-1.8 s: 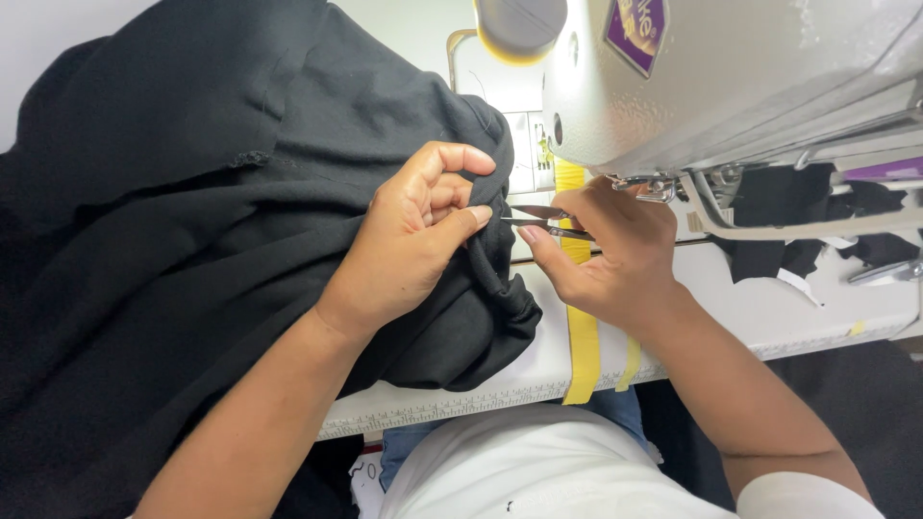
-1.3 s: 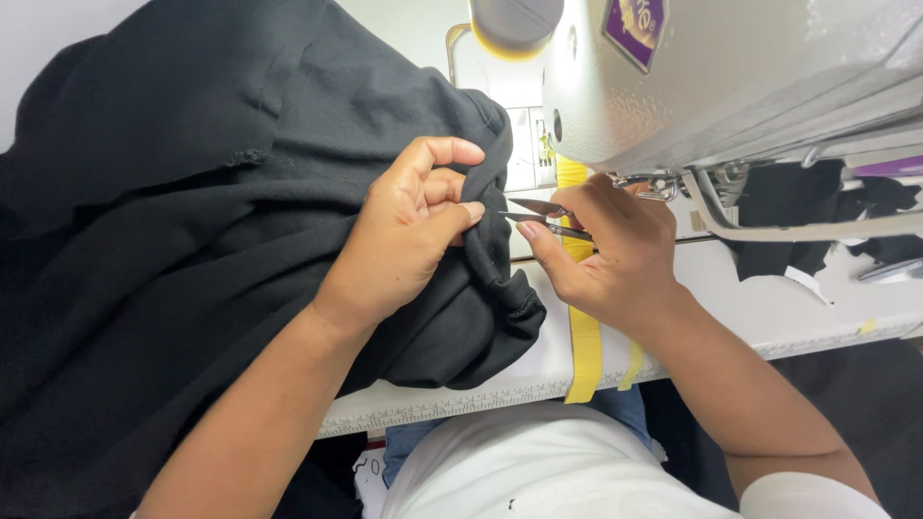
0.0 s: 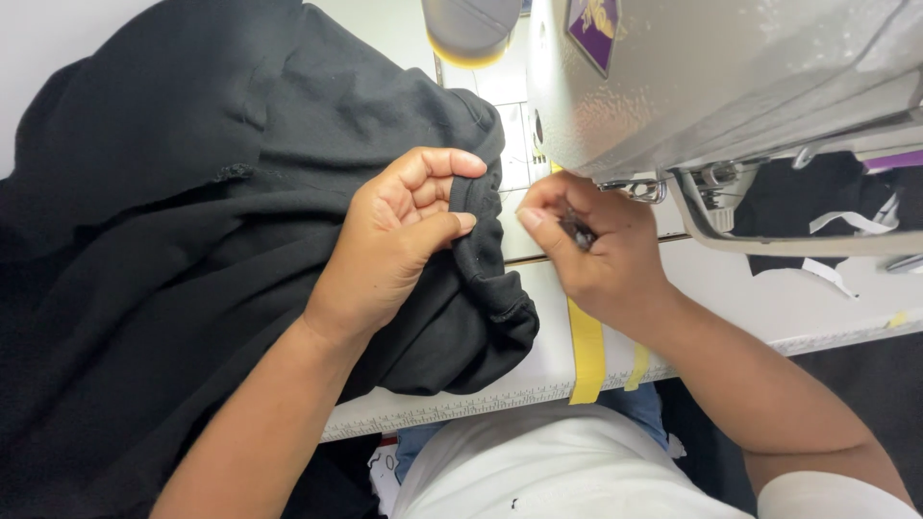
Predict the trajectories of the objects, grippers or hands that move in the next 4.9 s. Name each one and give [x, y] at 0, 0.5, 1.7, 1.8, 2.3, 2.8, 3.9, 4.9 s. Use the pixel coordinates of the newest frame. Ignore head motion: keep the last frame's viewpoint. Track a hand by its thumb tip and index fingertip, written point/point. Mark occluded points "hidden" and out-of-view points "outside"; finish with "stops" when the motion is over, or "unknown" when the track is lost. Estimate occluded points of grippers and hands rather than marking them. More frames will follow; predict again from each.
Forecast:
black sweatshirt: [238, 238] [233, 245] [240, 239] [240, 238] [240, 238] [238, 241] [237, 257] [240, 288]
metal thread snips: [577, 231] [499, 304] [541, 222] [539, 222] [536, 223] [538, 228] [555, 240] [595, 237]
left hand: [472, 219]/[481, 174] [444, 188]/[444, 175] [482, 215]/[488, 161] [483, 215]/[489, 162] [485, 218]/[492, 164] [483, 220]/[495, 159] [481, 218]/[494, 154] [501, 280]/[508, 288]
right hand: [527, 209]/[531, 227] [496, 273]/[500, 288] [517, 220]/[569, 230] [519, 217]/[574, 233] [518, 221]/[569, 235] [530, 229]/[562, 229] [525, 250]/[550, 239] [524, 249]/[534, 260]

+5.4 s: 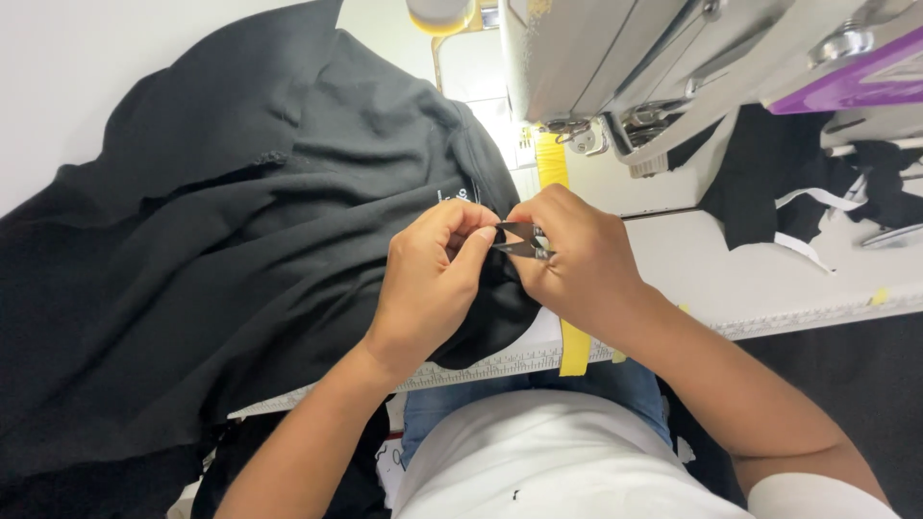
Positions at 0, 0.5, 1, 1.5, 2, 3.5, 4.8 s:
black sweatshirt: [271, 231] [265, 231] [267, 233] [268, 229] [255, 221] [250, 222] [263, 233]
metal thread snips: [531, 241] [582, 208] [569, 200] [558, 207] [815, 154] hidden [911, 154]
white ribbon strip: [786, 216] [786, 216] [786, 216] [786, 216] hidden [768, 204] [740, 200]
left hand: [487, 230]/[497, 228] [467, 226]/[481, 224] [499, 216]/[499, 218] [493, 213]/[487, 225] [433, 164]/[455, 156] [452, 180]/[459, 149] [529, 250]/[488, 135]
right hand: [506, 220]/[516, 230] [543, 214]/[538, 226] [523, 210]/[521, 219] [526, 204]/[526, 217] [793, 172]/[841, 157] [742, 193]/[750, 184] [891, 164]/[922, 195]

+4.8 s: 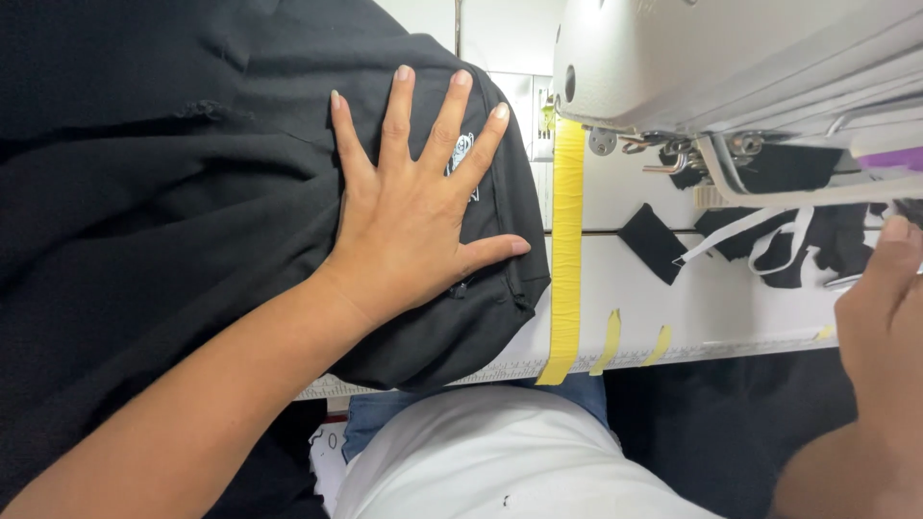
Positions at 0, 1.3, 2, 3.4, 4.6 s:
metal thread snips: [911, 212] [552, 219] [535, 215] [553, 168] [517, 317]
left hand: [527, 249]/[504, 112] [535, 269]/[512, 116] [533, 262]/[509, 108] [531, 265]/[507, 109] [460, 134]/[442, 98]
right hand: [892, 218]/[909, 252] [543, 215]/[601, 238] [517, 221]/[516, 195] [560, 179]/[549, 160] [483, 275]/[481, 243]

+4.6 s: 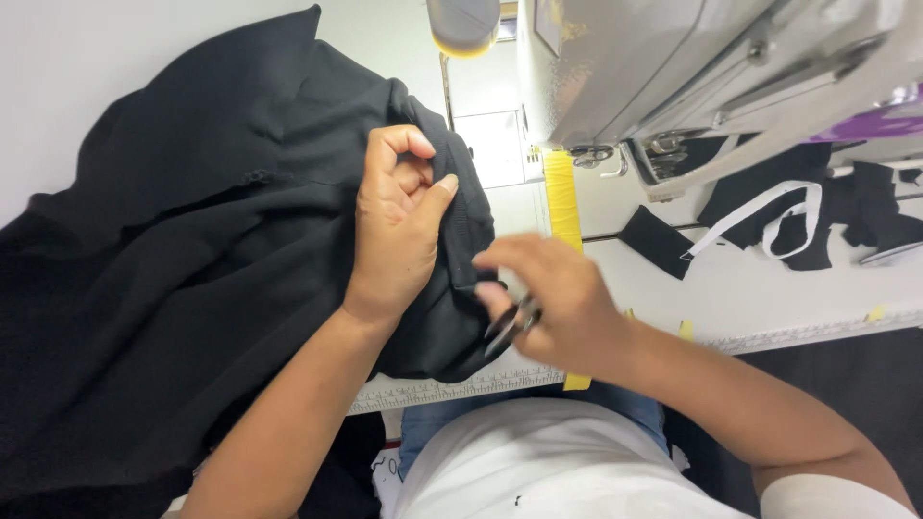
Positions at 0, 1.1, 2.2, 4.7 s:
black sweatshirt: [252, 242] [253, 232] [254, 228] [324, 180]
metal thread snips: [513, 321] [525, 203] [520, 198] [588, 227]
left hand: [449, 173]/[427, 148] [455, 192]/[451, 151] [462, 201]/[453, 154] [478, 183]/[486, 120]
right hand: [481, 288]/[474, 261] [509, 208]/[519, 212] [511, 211]/[529, 203] [606, 244]/[599, 206]

